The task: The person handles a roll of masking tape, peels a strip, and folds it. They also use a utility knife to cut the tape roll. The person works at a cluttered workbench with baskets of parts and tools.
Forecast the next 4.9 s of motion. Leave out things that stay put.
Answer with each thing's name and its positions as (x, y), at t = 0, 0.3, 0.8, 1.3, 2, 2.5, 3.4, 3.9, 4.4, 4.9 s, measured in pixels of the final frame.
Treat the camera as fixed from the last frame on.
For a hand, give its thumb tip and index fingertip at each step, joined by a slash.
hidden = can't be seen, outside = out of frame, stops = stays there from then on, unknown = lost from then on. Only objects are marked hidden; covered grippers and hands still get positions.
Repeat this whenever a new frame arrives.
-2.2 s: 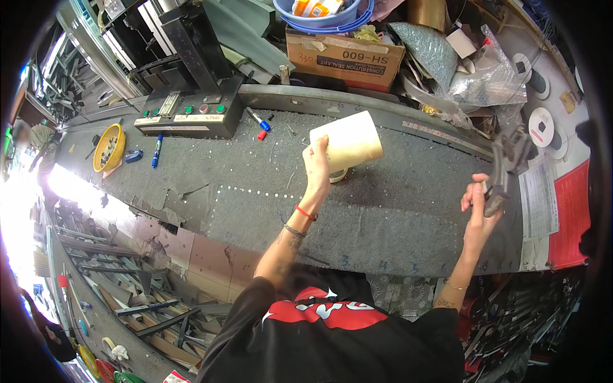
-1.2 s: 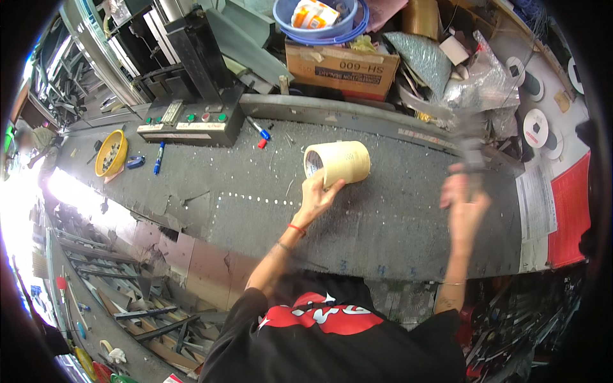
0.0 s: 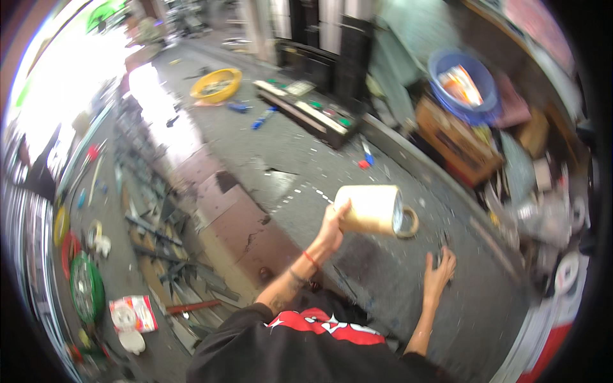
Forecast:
stack of masking tape rolls: (370, 210) (329, 230) (256, 269) (196, 252) (114, 234) (124, 275) (72, 313) (77, 315) (112, 346) (101, 325)
narrow masking tape roll: (407, 222) (407, 222) (385, 172) (325, 184) (176, 193) (145, 193) (147, 198) (168, 190) (169, 192) (141, 166)
left hand: (348, 200)/(357, 200) (327, 249)/(329, 228) (235, 292)/(240, 265) (168, 279)/(179, 246) (99, 256)/(102, 225) (124, 252)/(117, 263) (79, 294)/(80, 304) (82, 308)/(84, 323) (101, 341)/(100, 351) (129, 202)/(124, 196)
right hand: (426, 254)/(440, 247) (339, 241)/(350, 230) (385, 161)/(384, 183) (329, 160)/(315, 172) (158, 184)/(166, 194) (129, 189)/(139, 194) (131, 197)/(142, 201) (152, 188)/(162, 193) (155, 182)/(160, 188) (132, 160)/(127, 161)

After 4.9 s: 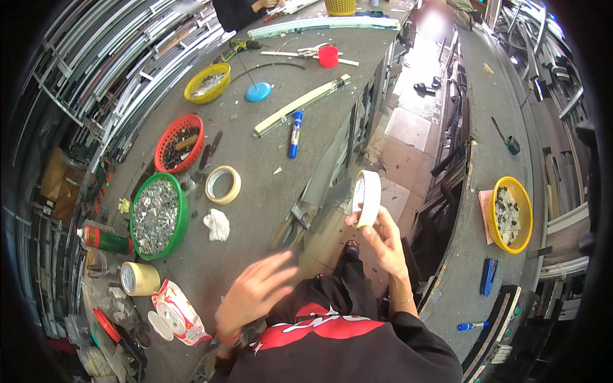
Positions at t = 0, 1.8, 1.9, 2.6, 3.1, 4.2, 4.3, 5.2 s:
narrow masking tape roll: (366, 199) (472, 164) (472, 164) (456, 156) (452, 146) (474, 160) (479, 160) (474, 179)
left hand: (292, 289)/(296, 268) (465, 191)/(468, 183) (465, 191)/(467, 182) (447, 182)/(453, 174) (463, 159)/(458, 146) (452, 173)/(464, 165) (457, 164)/(466, 149) (463, 178)/(465, 176)
right hand: (363, 228)/(357, 209) (490, 170)/(492, 153) (490, 170)/(492, 152) (470, 175)/(482, 152) (456, 176)/(468, 149) (476, 172)/(488, 151) (474, 173)/(489, 151) (472, 190)/(482, 157)

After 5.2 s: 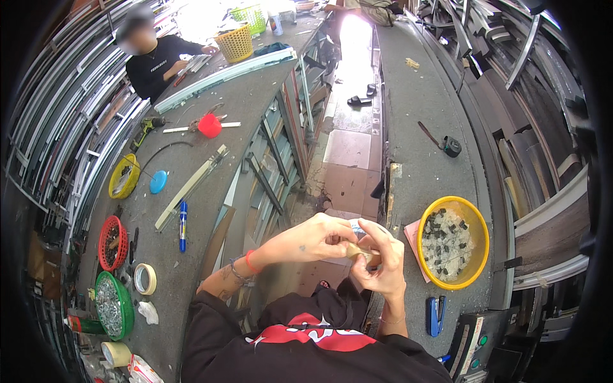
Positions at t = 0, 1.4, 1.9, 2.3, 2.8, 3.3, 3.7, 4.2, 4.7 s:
narrow masking tape roll: (360, 245) (346, 252) (337, 244) (339, 246) (335, 243) (333, 240) (340, 237) (334, 233) (328, 219)
left hand: (343, 249)/(352, 241) (348, 239)/(346, 221) (337, 227)/(334, 212) (327, 226)/(337, 216) (327, 224)/(336, 214) (326, 223)/(333, 214) (333, 223)/(339, 215) (332, 220)/(335, 213) (328, 206)/(328, 201)
right hand: (361, 258)/(361, 221) (370, 256)/(373, 241) (359, 261)/(366, 241) (358, 262)/(366, 240) (355, 259)/(361, 246) (357, 253)/(361, 239) (366, 244)/(368, 237) (363, 238)/(367, 234) (360, 236)/(367, 224)

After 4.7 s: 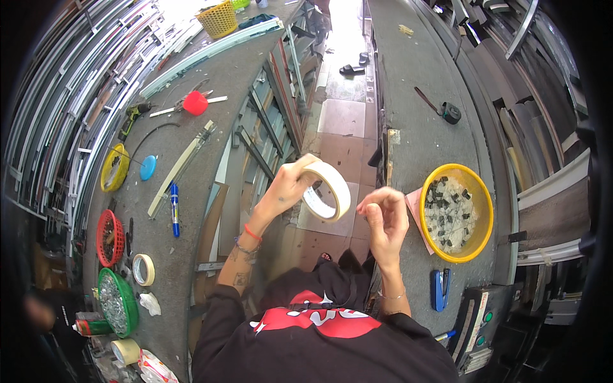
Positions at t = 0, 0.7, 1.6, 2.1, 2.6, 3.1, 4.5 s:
narrow masking tape roll: (324, 190) (339, 199) (351, 191) (348, 223) (369, 221) (390, 221) (443, 213)
strip of masking tape: hidden hidden hidden (306, 213) (282, 212) (269, 218) (302, 280)
left hand: (324, 176)/(323, 171) (318, 197)/(321, 181) (332, 209)/(321, 205) (287, 201)/(282, 202) (214, 193)/(211, 196) (159, 201)/(159, 207) (145, 223)/(145, 229)
right hand: (359, 208)/(366, 194) (332, 224)/(336, 210) (339, 216)/(347, 204) (362, 230)/(360, 230) (410, 220)/(384, 226) (434, 215)/(404, 219) (476, 210)/(463, 222)

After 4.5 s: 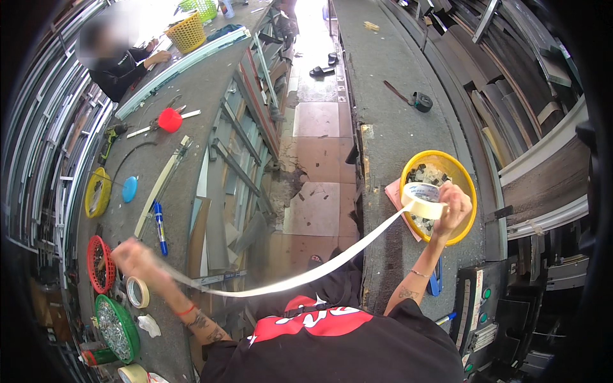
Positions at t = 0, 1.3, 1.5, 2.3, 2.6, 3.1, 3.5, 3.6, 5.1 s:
narrow masking tape roll: (424, 199) (364, 199) (357, 203) (347, 190) (340, 196) (329, 207) (325, 215) (325, 216) (142, 261)
strip of masking tape: (292, 282) (299, 247) (295, 249) (288, 226) (287, 275) (279, 269) (269, 273) (274, 273) (222, 300)
left hand: (133, 244)/(134, 250) (345, 208)/(338, 213) (341, 202)/(333, 210) (316, 190)/(301, 178) (334, 218)/(318, 202) (320, 214)/(319, 212) (317, 211)/(308, 214) (318, 209)/(308, 214) (218, 303)/(217, 294)
right hand: (457, 192)/(445, 205) (368, 198)/(375, 201) (354, 211)/(355, 207) (335, 201)/(339, 198) (331, 206)/(337, 210) (325, 213)/(330, 213) (323, 204)/(324, 217) (325, 203)/(323, 216) (152, 274)/(147, 264)

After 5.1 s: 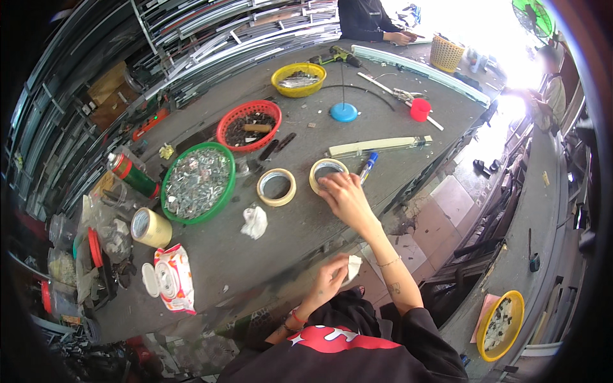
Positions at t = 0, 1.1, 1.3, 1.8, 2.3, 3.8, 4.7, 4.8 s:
strip of masking tape: (352, 268) (348, 318) (358, 326) (407, 307) (428, 296) (339, 338) stops
left hand: (346, 267)/(354, 260) (395, 266)/(403, 252) (395, 267)/(398, 243) (390, 303)/(406, 314) (377, 314)/(382, 316) (408, 272)/(404, 272) (398, 264)/(403, 271) (402, 271)/(404, 274)
right hand: (324, 194)/(326, 182) (407, 274)/(402, 267) (423, 275)/(418, 265) (486, 263)/(487, 252) (506, 265)/(515, 257) (419, 273)/(424, 266) (412, 282)/(415, 280) (414, 282)/(416, 280)

